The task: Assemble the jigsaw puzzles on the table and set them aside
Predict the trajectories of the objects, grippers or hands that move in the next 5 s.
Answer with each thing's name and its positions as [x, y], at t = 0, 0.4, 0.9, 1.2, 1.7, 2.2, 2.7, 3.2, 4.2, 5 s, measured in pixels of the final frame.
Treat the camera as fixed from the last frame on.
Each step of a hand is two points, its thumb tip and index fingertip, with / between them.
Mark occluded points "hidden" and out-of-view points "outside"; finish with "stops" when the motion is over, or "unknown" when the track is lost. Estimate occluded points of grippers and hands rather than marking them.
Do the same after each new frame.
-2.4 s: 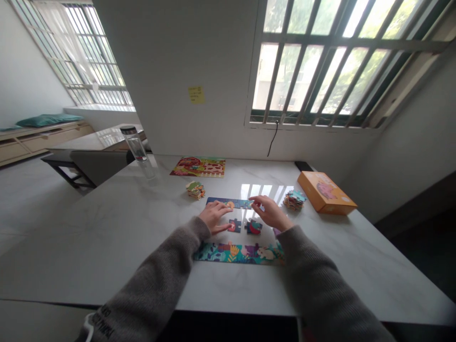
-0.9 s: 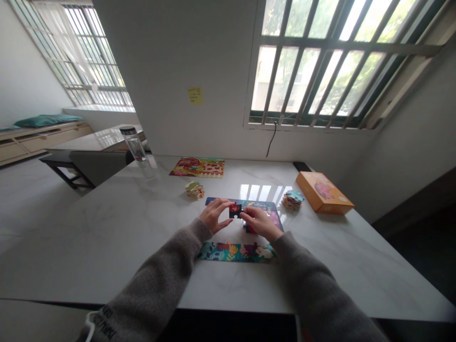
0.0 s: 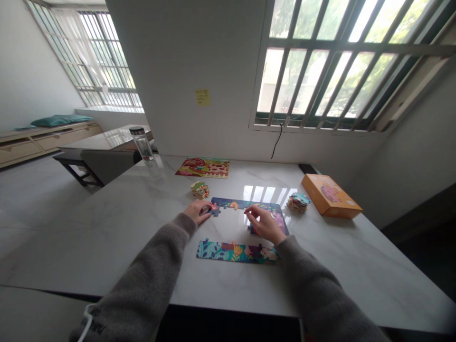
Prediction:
dark blue puzzle piece with red figure: [214, 209] [226, 217] [235, 227] stops
red and teal puzzle piece: [254, 229] [254, 229] [257, 226] [258, 224] [256, 225] [238, 219] [234, 224] stops
dark purple puzzle piece: hidden hidden hidden hidden hidden hidden [257, 226] [257, 226] [230, 214] [214, 208]
left hand: [210, 214]/[213, 209] [222, 222]/[224, 216] [231, 233]/[231, 227] [229, 230]/[232, 224] [230, 227]/[233, 222] [239, 230]/[236, 212] [231, 231]/[230, 216] [230, 234]/[231, 219] [226, 219]/[227, 210] [212, 213]/[215, 203]
right hand: [248, 214]/[245, 216] [257, 215]/[255, 214] [256, 233]/[256, 224] [257, 233]/[251, 220] [253, 221]/[254, 222] [240, 216]/[246, 219] [257, 229]/[259, 221] [257, 234]/[254, 222] [243, 211]/[242, 211] [247, 214]/[242, 213]

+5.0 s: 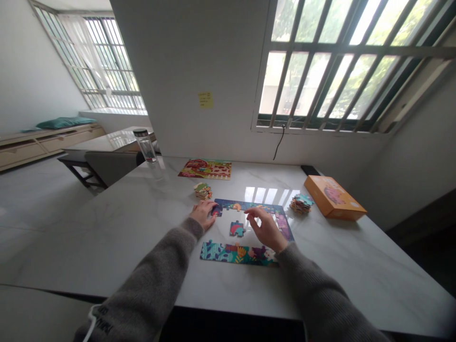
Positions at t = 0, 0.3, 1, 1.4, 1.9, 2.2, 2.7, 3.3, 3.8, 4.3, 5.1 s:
dark blue puzzle piece with red figure: [239, 230] [239, 230] [239, 230] [239, 230] [239, 230] [239, 230] [233, 226] [215, 218] stops
red and teal puzzle piece: [237, 229] [237, 229] [237, 230] [238, 228] [240, 218] [252, 219] [255, 223] [255, 224] [255, 223] [254, 226] [219, 227]
left hand: [215, 215]/[218, 205] [219, 216]/[224, 207] [233, 233]/[237, 221] [234, 232]/[238, 223] [235, 225]/[235, 221] [234, 231]/[238, 219] [227, 233]/[231, 224] [209, 226]/[214, 221] [214, 226]/[219, 223] [222, 224]/[227, 219] [219, 233]/[218, 221]
right hand: [251, 216]/[245, 215] [259, 214]/[255, 209] [260, 218]/[256, 210] [260, 218]/[257, 210] [243, 220]/[240, 206] [254, 217]/[250, 212] [258, 218]/[253, 213] [257, 219]/[251, 214] [254, 227]/[252, 218] [253, 226]/[252, 219] [246, 224]/[241, 212]

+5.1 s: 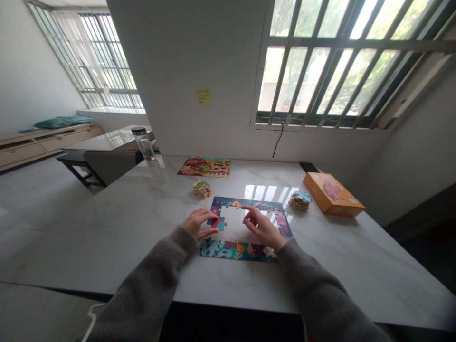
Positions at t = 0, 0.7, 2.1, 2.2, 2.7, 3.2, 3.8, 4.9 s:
red and teal puzzle piece: [219, 224] [211, 232] stops
left hand: [218, 230]/[218, 219] [210, 237]/[210, 228] [210, 231]/[217, 227] [210, 231]/[217, 227] [208, 233]/[217, 228] [210, 233]/[216, 228] [202, 222]/[208, 220] [212, 224]/[214, 211]
right hand: [245, 221]/[241, 209] [236, 236]/[227, 232] [217, 257]/[212, 244] [216, 257]/[211, 244] [215, 255]/[212, 244] [216, 255]/[213, 245] [215, 256]/[210, 247] [272, 232]/[269, 217]

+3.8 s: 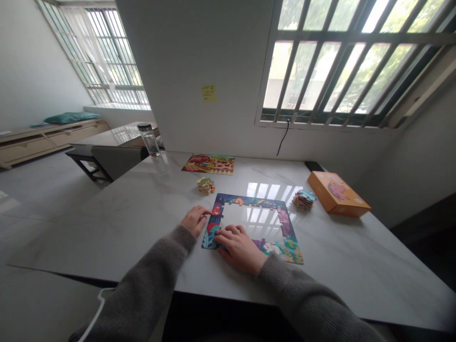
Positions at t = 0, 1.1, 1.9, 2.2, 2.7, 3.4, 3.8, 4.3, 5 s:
stack of loose blue puzzle pieces: [304, 198] [304, 198] [304, 198] [304, 198] [304, 198] [304, 198] [304, 198] [306, 196] [296, 189]
left hand: [206, 218]/[212, 216] [216, 220]/[218, 208] [219, 229]/[220, 215] [216, 222]/[218, 212] [213, 219]/[216, 211] [213, 224]/[217, 220] [218, 229]/[223, 222] [214, 219]/[219, 217] [217, 215]/[222, 214]
right hand: [219, 251]/[214, 242] [276, 229]/[272, 215] [280, 226]/[277, 214] [280, 225]/[277, 213] [281, 226]/[279, 214] [283, 220]/[280, 213] [305, 205]/[305, 193] [300, 199]/[299, 192] [296, 193]/[295, 190]

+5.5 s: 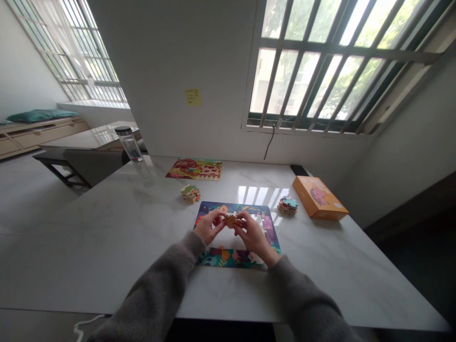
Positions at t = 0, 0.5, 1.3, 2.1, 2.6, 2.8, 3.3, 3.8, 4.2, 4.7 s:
right hand: [232, 225]/[235, 221] [242, 232]/[228, 222] [286, 204]/[287, 198] [255, 211]/[253, 207] [239, 231]/[230, 225] [241, 231]/[229, 228] [258, 215]/[250, 208] [286, 207]/[284, 200] [286, 199]/[283, 199] [237, 228]/[229, 225]

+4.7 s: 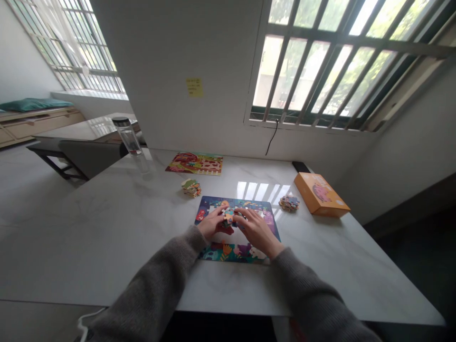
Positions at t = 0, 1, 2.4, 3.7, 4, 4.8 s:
left hand: [229, 215]/[231, 207] [231, 226]/[237, 218] [235, 219]/[234, 208] [226, 207]/[231, 206] [231, 221]/[231, 203] [228, 228]/[231, 208]
right hand: [239, 224]/[231, 220] [286, 205]/[286, 196] [253, 223]/[238, 208] [243, 222]/[229, 213] [263, 209]/[253, 200] [235, 227]/[230, 206]

